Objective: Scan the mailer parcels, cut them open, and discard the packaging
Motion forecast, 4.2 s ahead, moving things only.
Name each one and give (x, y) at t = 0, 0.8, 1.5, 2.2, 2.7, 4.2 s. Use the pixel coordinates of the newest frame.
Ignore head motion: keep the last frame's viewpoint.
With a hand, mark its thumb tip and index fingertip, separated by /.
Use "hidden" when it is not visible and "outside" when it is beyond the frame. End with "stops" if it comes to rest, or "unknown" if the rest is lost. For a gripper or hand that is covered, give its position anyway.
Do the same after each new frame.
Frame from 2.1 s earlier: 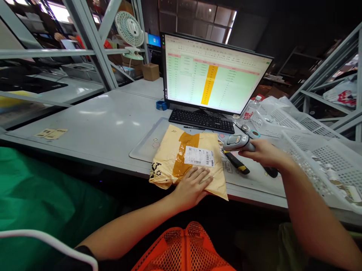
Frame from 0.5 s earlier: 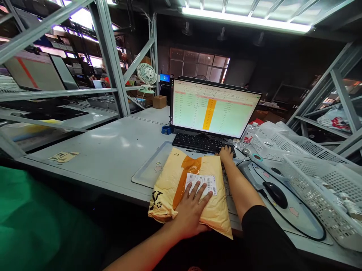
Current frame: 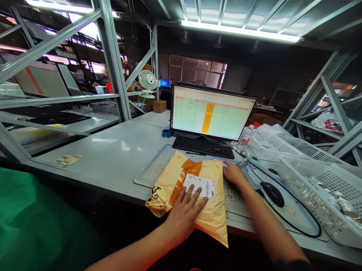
yellow padded mailer with orange tape: (189, 192) (191, 161) (191, 168) (174, 170) (171, 170) (160, 171)
black and yellow utility knife: hidden hidden (212, 151) (225, 186) hidden (240, 188)
left hand: (195, 224)/(207, 198) (171, 149)/(167, 144) (175, 153)/(178, 145) (153, 141)/(153, 131) (174, 137)/(173, 139) unknown

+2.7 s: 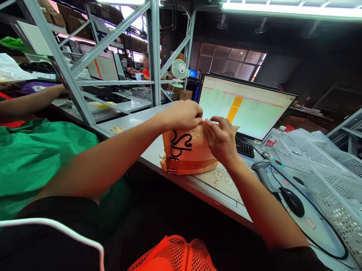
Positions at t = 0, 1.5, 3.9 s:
yellow padded mailer with orange tape: (194, 149) (187, 146) hidden
right hand: (207, 129)/(203, 123) (201, 169)/(203, 174) unknown

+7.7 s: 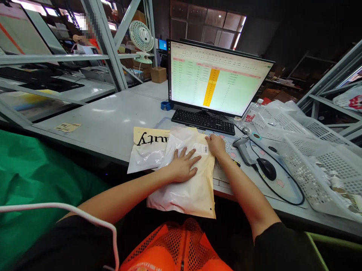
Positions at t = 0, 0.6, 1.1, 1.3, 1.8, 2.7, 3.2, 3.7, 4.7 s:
gray barcode scanner: (244, 150) (240, 143) (221, 144) (213, 146) (218, 142) (238, 150) (238, 150) (238, 150) (229, 146)
white and yellow beauty pouch: (184, 173) (184, 176) (184, 176) (185, 176) (185, 180) (54, 90) (114, 120) (152, 152) (152, 152)
white and yellow beauty pouch: (151, 148) (151, 148) (151, 148) (151, 148) (151, 148) (165, 145) (228, 119) (213, 136) (197, 154)
left hand: (197, 168)/(201, 157) (208, 163)/(203, 147) (209, 164)/(202, 145) (209, 163)/(202, 145) (205, 157)/(199, 155) (59, 81)/(59, 71) (134, 110)/(138, 107) (173, 117)/(175, 115) (199, 173)/(197, 152)
right hand: (208, 136)/(210, 140) (237, 146)/(245, 144) (226, 152)/(229, 151) (220, 155)/(222, 154) (222, 150)/(226, 149) (169, 182)/(169, 157) (229, 134)/(227, 142) unknown

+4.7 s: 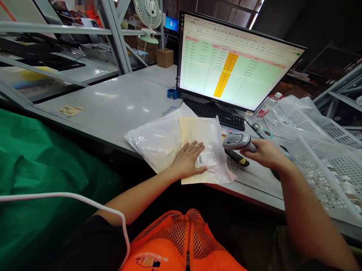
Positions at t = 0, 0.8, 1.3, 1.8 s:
gray barcode scanner: (240, 143) (244, 139) (245, 141) (249, 126)
white and yellow beauty pouch: (205, 149) (204, 151) (193, 146) (164, 135)
left hand: (206, 169)/(205, 147) (206, 180)/(208, 155) (173, 137)/(178, 143) (133, 118)/(141, 120)
right hand: (242, 153)/(242, 152) (242, 146)/(246, 144) (244, 147)/(250, 142) (243, 127)/(247, 124)

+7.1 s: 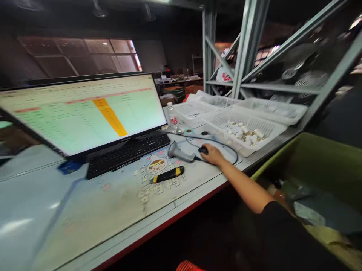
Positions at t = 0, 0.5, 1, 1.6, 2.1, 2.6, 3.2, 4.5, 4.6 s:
gray barcode scanner: (180, 153) (180, 153) (180, 153) (177, 155) (155, 150) (125, 162) (165, 154) hidden hidden
black bubble mailer: hidden hidden outside (117, 214) (136, 215) (135, 219) (138, 216) stops

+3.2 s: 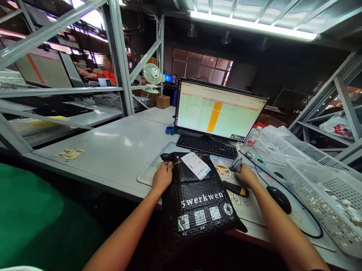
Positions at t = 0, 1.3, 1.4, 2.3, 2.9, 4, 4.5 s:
gray barcode scanner: (237, 165) hidden hidden (243, 172) stops
black and yellow utility knife: (235, 189) (235, 189) (235, 189) (228, 185) (235, 180) (217, 179) (234, 190)
black bubble mailer: (199, 196) (199, 196) (199, 196) (156, 155) (159, 190) (174, 189) (177, 188)
left hand: (169, 163)/(168, 167) (169, 162)/(168, 167) (170, 162)/(169, 167) (118, 134)/(117, 135) (193, 210)/(198, 209) (210, 215)/(212, 214) (185, 184)/(185, 174)
right hand: (234, 168)/(238, 166) (217, 154)/(222, 149) (216, 154)/(220, 150) (230, 185)/(228, 180) (236, 181)/(232, 178) (219, 177)/(214, 179) (236, 192)/(234, 183)

